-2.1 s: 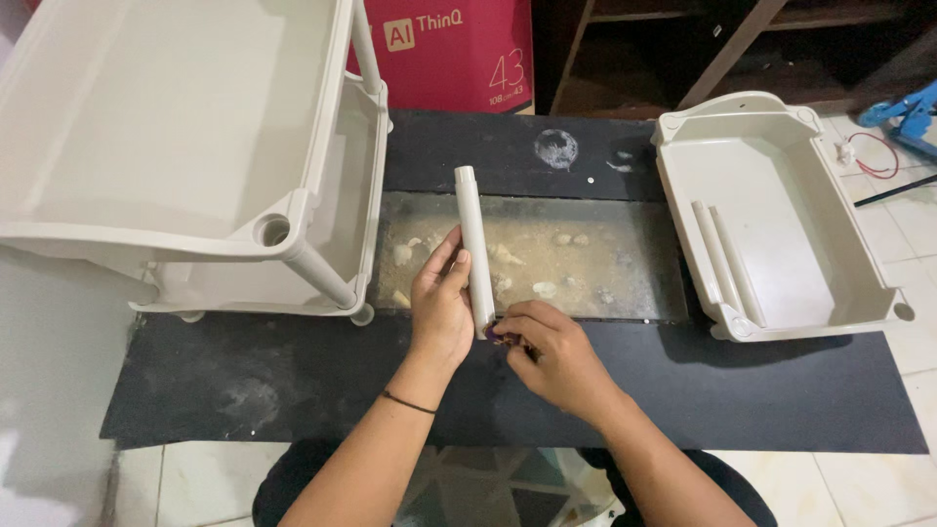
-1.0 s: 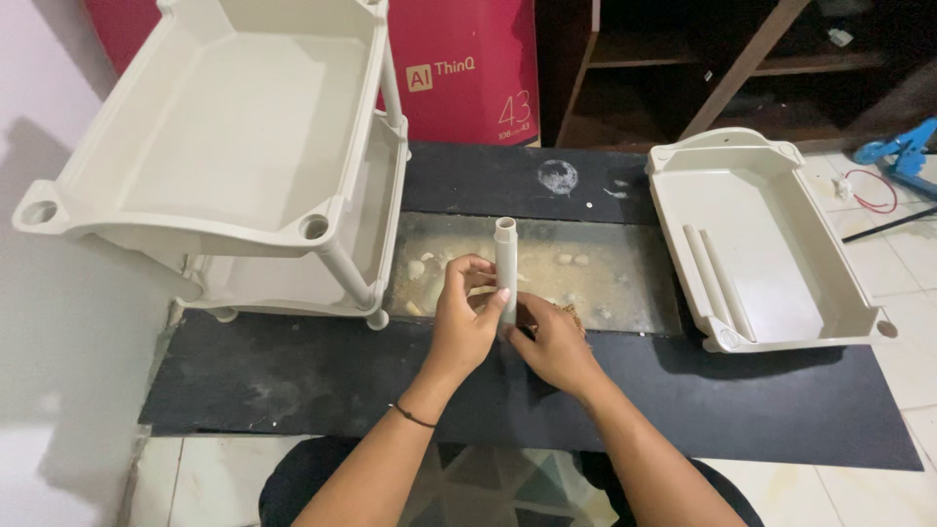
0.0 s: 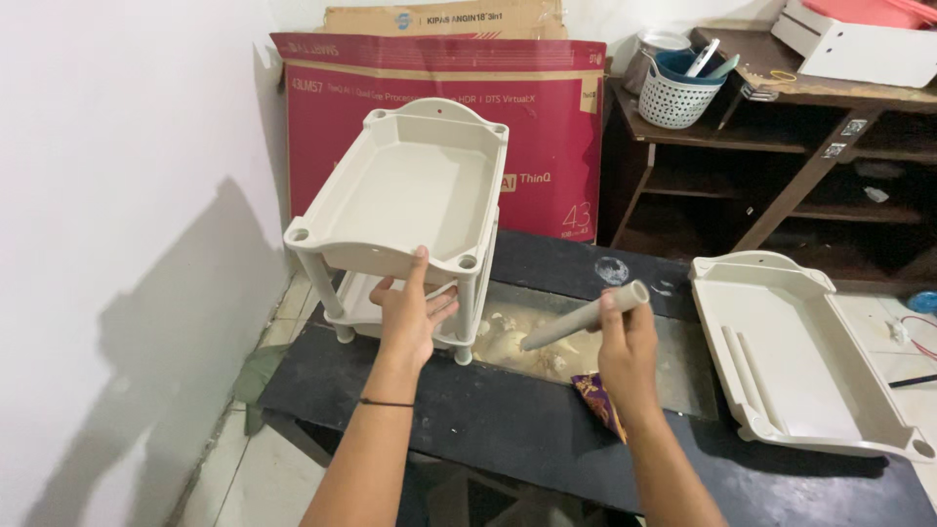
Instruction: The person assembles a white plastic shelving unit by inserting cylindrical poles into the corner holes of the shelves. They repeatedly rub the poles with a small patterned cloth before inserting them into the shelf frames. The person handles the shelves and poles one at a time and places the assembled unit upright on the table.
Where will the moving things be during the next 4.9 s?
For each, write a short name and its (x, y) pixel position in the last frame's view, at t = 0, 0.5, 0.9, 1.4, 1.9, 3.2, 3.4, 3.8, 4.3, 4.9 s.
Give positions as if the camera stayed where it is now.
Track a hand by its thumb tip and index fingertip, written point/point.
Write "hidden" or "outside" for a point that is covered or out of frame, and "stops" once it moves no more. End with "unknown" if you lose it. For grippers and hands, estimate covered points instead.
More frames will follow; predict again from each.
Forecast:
white plastic pole: (583, 318) (565, 218) (529, 214) (514, 218) (513, 218) (511, 223) (511, 221) (492, 212) (465, 223) (477, 235)
white two-tier plastic shelf unit: (407, 220) (413, 223) (417, 225) (422, 228) (417, 227) (412, 231) (412, 228) (396, 226) (384, 224) (375, 228)
left hand: (421, 252)/(391, 274) (444, 270)/(434, 279) (451, 267)/(445, 246) (460, 227)/(457, 200) (530, 150)/(537, 170) (529, 166)/(528, 195) (527, 161)/(529, 193) (495, 154)/(503, 181) (464, 166)/(476, 192) (532, 198)/(498, 172)
right hand: (609, 299)/(601, 298) (593, 183)/(585, 187) (535, 176)/(542, 185) (496, 215)/(509, 207) (488, 310)/(505, 278) (477, 308)/(474, 314) (476, 305)/(475, 315) (454, 298)/(458, 314) (433, 298)/(437, 310) (499, 331)/(504, 307)

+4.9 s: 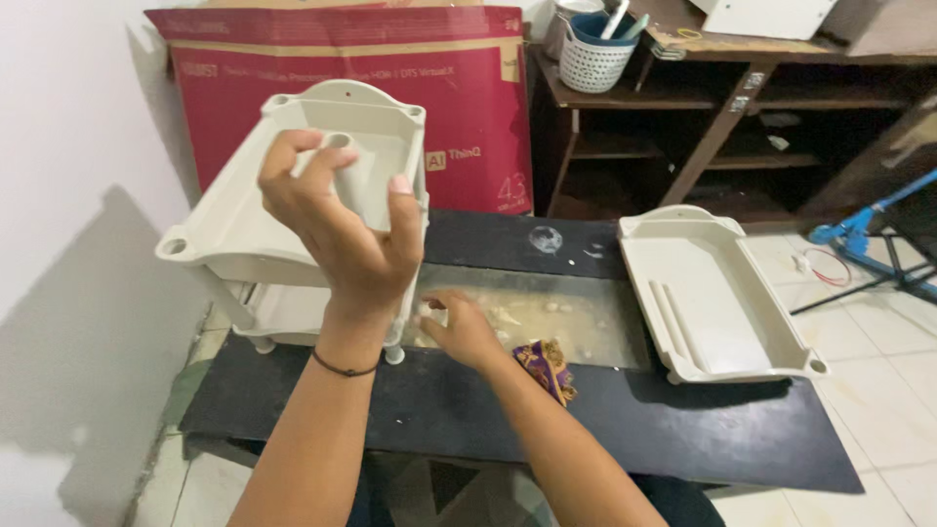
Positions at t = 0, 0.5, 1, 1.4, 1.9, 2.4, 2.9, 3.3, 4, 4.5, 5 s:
purple patterned cloth: (546, 369) (546, 369) (546, 369) (546, 369) (546, 369) (548, 350) (561, 327) (552, 335) (546, 343) (547, 339) (551, 331)
white plastic pole: (685, 326) (685, 326) (684, 316) (697, 317) (602, 296) (518, 344) (522, 361) (527, 359) (527, 362) (528, 363) (534, 366)
left hand: (396, 179)/(352, 154) (632, 310)/(635, 299) (679, 339)/(681, 320) (686, 330)/(680, 309) (595, 295)/(586, 278) (517, 338)/(516, 324) (514, 345)/(527, 333) (525, 341)/(527, 312) (517, 340)/(524, 313) (515, 342)/(523, 314) (523, 346)/(530, 317)
right hand: (420, 320)/(425, 296) (668, 316)/(670, 307) (684, 346)/(689, 349) (694, 338)/(694, 333) (617, 333)/(622, 321) (549, 356)/(553, 357) (573, 329)/(567, 312) (550, 340)/(550, 314) (546, 343)/(540, 322) stops

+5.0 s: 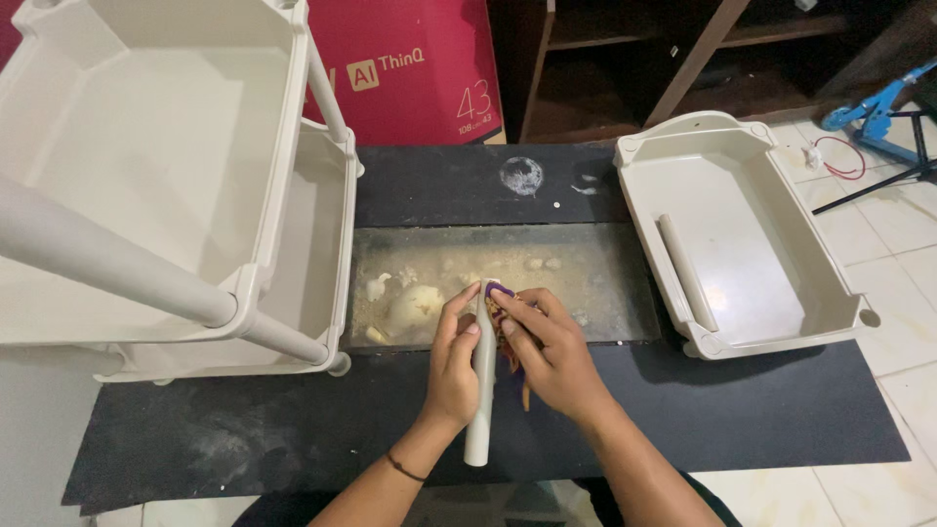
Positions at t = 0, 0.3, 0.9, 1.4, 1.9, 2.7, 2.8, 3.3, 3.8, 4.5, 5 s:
purple patterned cloth: (504, 319) (499, 310) (494, 303) (493, 298) (524, 305) (504, 322) (511, 315) (504, 311) (482, 323) (473, 318) (486, 311)
right hand: (506, 323)/(493, 291) (502, 332)/(486, 299) (516, 319)/(501, 288) (520, 320)/(515, 291) (525, 302)/(523, 291) (499, 332)/(493, 300) (504, 329)/(495, 297) (509, 322)/(499, 286) (510, 337)/(484, 305) (508, 336)/(483, 307) (518, 323)/(497, 290)

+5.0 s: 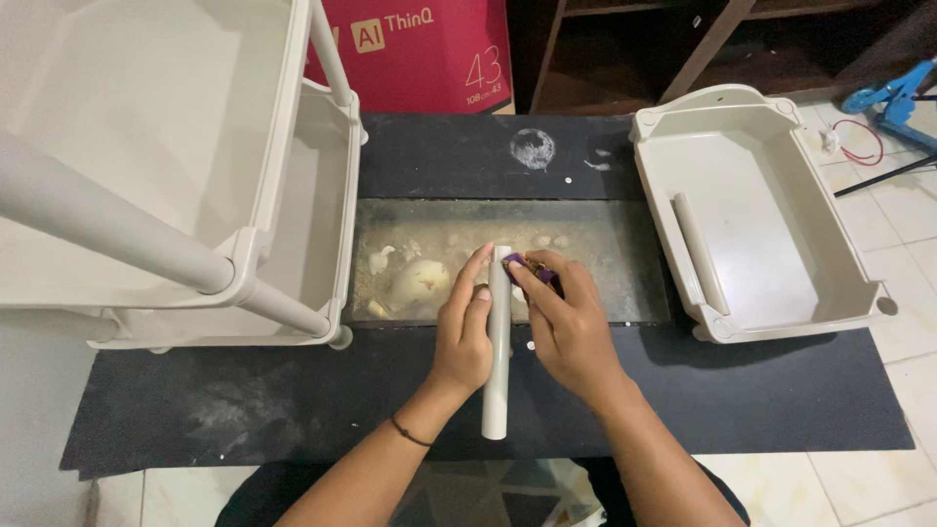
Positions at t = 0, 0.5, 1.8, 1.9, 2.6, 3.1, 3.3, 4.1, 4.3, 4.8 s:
purple patterned cloth: (531, 272) (519, 286) (519, 293) (514, 291) (522, 286) (516, 294) (536, 284) (528, 296) stops
left hand: (478, 296)/(487, 246) (478, 292)/(487, 242) (482, 295)/(493, 247) (483, 293)/(493, 246) (479, 290)/(484, 250) (483, 290)/(489, 249) (488, 294)/(496, 255) (485, 295)/(492, 254) (483, 294)/(488, 254) (493, 302)/(500, 260)
right hand: (530, 299)/(510, 264) (522, 312)/(500, 282) (514, 305)/(513, 276) (516, 304)/(513, 278) (515, 297)/(512, 268) (507, 311)/(502, 281) (522, 291)/(524, 264) (520, 300)/(518, 276) stops

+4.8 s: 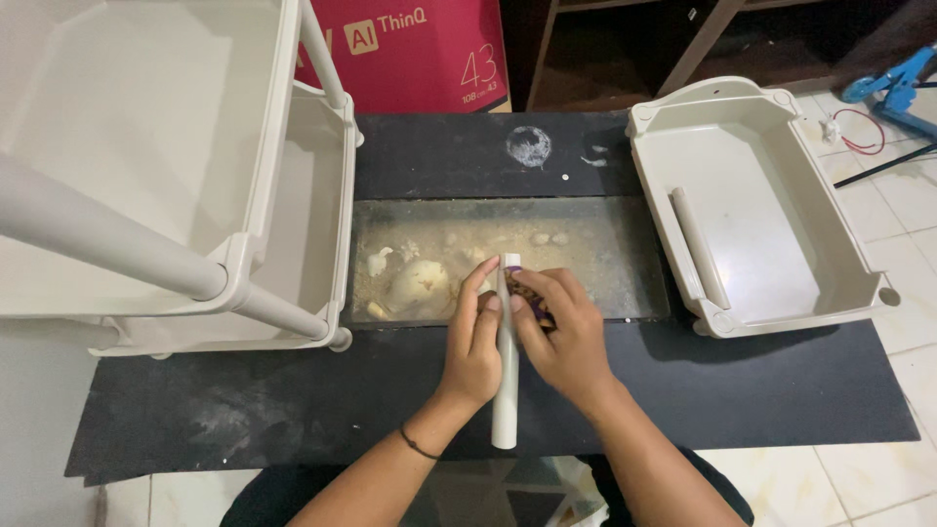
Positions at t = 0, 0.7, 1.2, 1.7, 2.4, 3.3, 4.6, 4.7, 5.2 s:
purple patterned cloth: (529, 297) (529, 298) (510, 290) (526, 285) (535, 278) (522, 299) (514, 301) (508, 310) (508, 309)
white plastic pole: (508, 350) (509, 352) (498, 340) (501, 346) (502, 327) (489, 323) (485, 289) (486, 287) (482, 271)
left hand: (491, 302)/(497, 260) (493, 305)/(499, 259) (479, 298)/(484, 253) (484, 302)/(492, 254) (483, 286)/(487, 245) (466, 279)/(482, 254) (468, 287)/(473, 240) (468, 287)/(474, 239) (472, 274)/(468, 236)
right hand: (519, 300)/(520, 272) (517, 299)/(518, 269) (504, 308)/(497, 279) (518, 298)/(513, 269) (529, 297)/(514, 267) (527, 326)/(495, 298) (512, 329)/(487, 300) (513, 337)/(481, 310) (518, 328)/(494, 300)

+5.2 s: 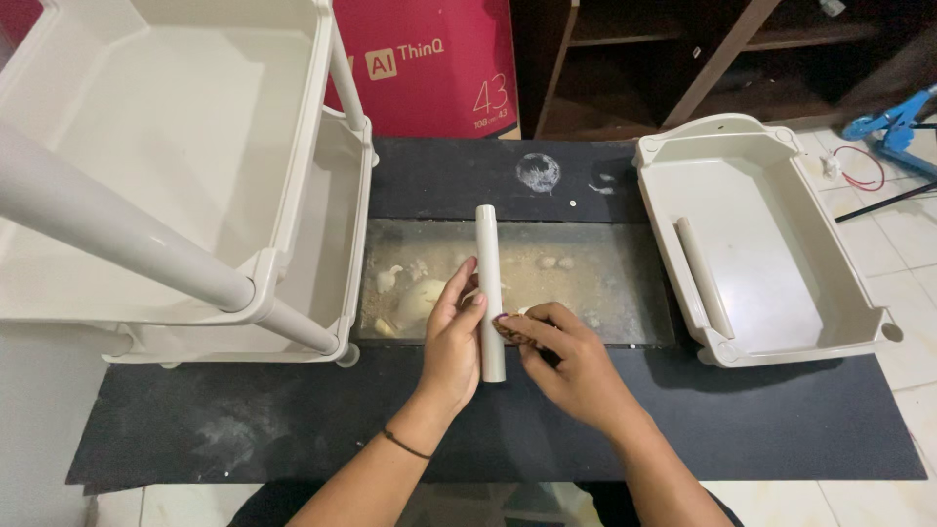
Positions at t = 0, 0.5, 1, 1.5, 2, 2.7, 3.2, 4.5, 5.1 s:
purple patterned cloth: (515, 331) (503, 359) (504, 365) (512, 349) (501, 365) (511, 341) (537, 309) (553, 304) (568, 302)
white plastic pole: (490, 293) (483, 290) (477, 290) (476, 291) (472, 290) (494, 306) (502, 350) (519, 384) (517, 379)
left hand: (481, 296)/(478, 259) (474, 291)/(474, 258) (468, 291)/(466, 255) (462, 293)/(468, 255) (464, 290)/(465, 252) (476, 307)/(483, 264) (492, 320)/(500, 266) (513, 343)/(515, 293) (515, 338)/(516, 289)
right hand: (524, 350)/(503, 321) (518, 385)/(485, 361) (523, 392)/(482, 373) (522, 376)/(489, 352) (514, 388)/(478, 370) (516, 366)/(489, 343) (536, 329)/(532, 298) (547, 315)/(539, 286) (552, 305)/(564, 280)

